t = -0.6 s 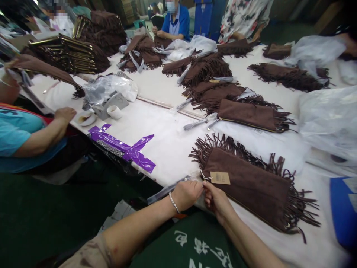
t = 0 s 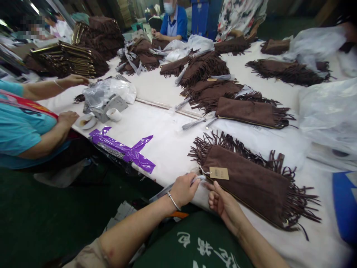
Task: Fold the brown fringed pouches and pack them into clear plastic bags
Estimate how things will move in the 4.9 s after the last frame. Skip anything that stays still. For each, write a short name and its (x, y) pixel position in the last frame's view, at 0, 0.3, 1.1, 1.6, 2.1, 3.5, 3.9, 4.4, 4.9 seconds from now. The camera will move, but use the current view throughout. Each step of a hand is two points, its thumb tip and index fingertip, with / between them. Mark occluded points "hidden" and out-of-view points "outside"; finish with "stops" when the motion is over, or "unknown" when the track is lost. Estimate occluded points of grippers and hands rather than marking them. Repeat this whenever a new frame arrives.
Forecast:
brown fringed pouch with tag: (249, 181) (249, 181) (249, 181) (249, 181) (249, 181) (249, 181) (253, 183) (253, 183) (238, 170)
narrow plastic strap sleeve: (172, 188) (171, 189) (173, 187) (179, 191) (193, 192) (217, 223) (229, 212) (213, 187) (214, 190)
left hand: (199, 180)/(197, 185) (201, 182)/(199, 186) (203, 186)/(205, 192) (192, 184)/(193, 193) (184, 187)/(181, 187) (213, 196)/(206, 201) (216, 190)/(214, 200) (201, 174)/(205, 188) (208, 157)/(216, 157)
right hand: (214, 184)/(204, 185) (207, 186)/(207, 191) (203, 185)/(204, 193) (209, 185)/(204, 190) (219, 199)/(212, 194) (220, 182)/(217, 173) (236, 175)/(229, 168) (230, 191)/(216, 175) (229, 194)/(217, 178)

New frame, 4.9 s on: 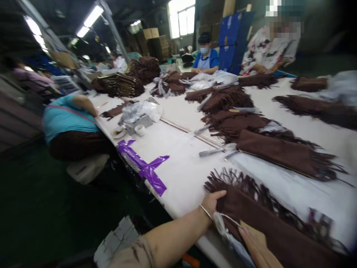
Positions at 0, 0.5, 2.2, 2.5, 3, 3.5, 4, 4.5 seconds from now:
brown fringed pouch with tag: (269, 227) (273, 233) outside (285, 252) (275, 248) (277, 256) (274, 242) (278, 248)
narrow plastic strap sleeve: (234, 242) (223, 247) hidden (231, 265) stops
left hand: (229, 196)/(239, 198) (226, 189)/(231, 187) outside (259, 228)/(268, 224) (218, 188)/(222, 189) (235, 185)/(236, 195) (271, 184)/(272, 204) outside/(288, 254)
right hand: (254, 257)/(239, 228) (247, 265)/(233, 239) outside (314, 267)/(308, 241) outside (345, 251)/(323, 249) (326, 214)/(295, 212) outside/(281, 260)

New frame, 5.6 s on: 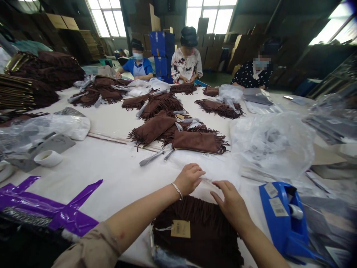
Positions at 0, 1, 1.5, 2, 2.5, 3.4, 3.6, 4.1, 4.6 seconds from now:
clear plastic bag with barcode: (206, 171) (203, 170) (203, 168) (202, 167) (208, 169) (237, 175) (243, 177) (246, 191) (230, 184)
left hand: (202, 180)/(207, 175) (204, 177)/(204, 178) (205, 177)/(204, 178) (204, 177)/(205, 177) (209, 171)/(204, 172) (209, 143)/(209, 139) (222, 142)/(225, 141) (224, 184)/(229, 163) (219, 178)/(233, 167)
right hand: (212, 195)/(212, 188) outside outside outside (240, 218)/(231, 210) unknown

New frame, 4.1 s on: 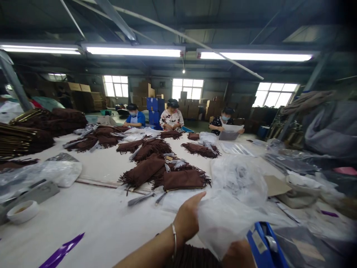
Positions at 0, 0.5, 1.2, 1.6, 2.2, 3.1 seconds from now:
clear plastic bag with barcode: (223, 222) (212, 218) (216, 223) (222, 248) (218, 247) (216, 261)
left hand: (201, 211)/(203, 193) (195, 204)/(203, 195) (158, 197)/(165, 196) (191, 242)/(191, 212) (198, 230)/(201, 229) (204, 243)/(208, 243)

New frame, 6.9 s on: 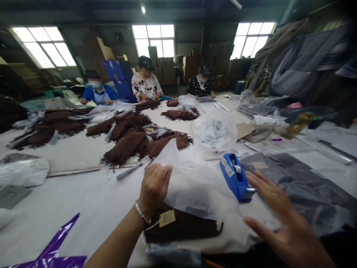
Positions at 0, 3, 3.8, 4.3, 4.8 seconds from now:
brown fringed pouch with tag: (184, 222) (176, 204) (175, 190) stops
clear plastic bag with barcode: (195, 186) (180, 204) (177, 205) (179, 203) (176, 209)
left hand: (170, 173)/(172, 171) (128, 207)/(134, 206) (160, 238)/(164, 254) unknown

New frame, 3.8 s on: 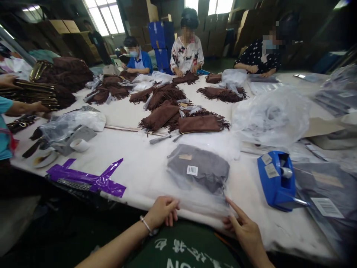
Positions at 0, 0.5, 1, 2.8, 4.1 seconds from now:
clear plastic bag with barcode: (198, 180) (199, 179) (196, 183) (202, 179) (200, 173)
right hand: (229, 214)/(229, 201) (233, 217)/(229, 206) (232, 220)/(236, 203) (199, 192)/(195, 185) (198, 182)/(191, 174)

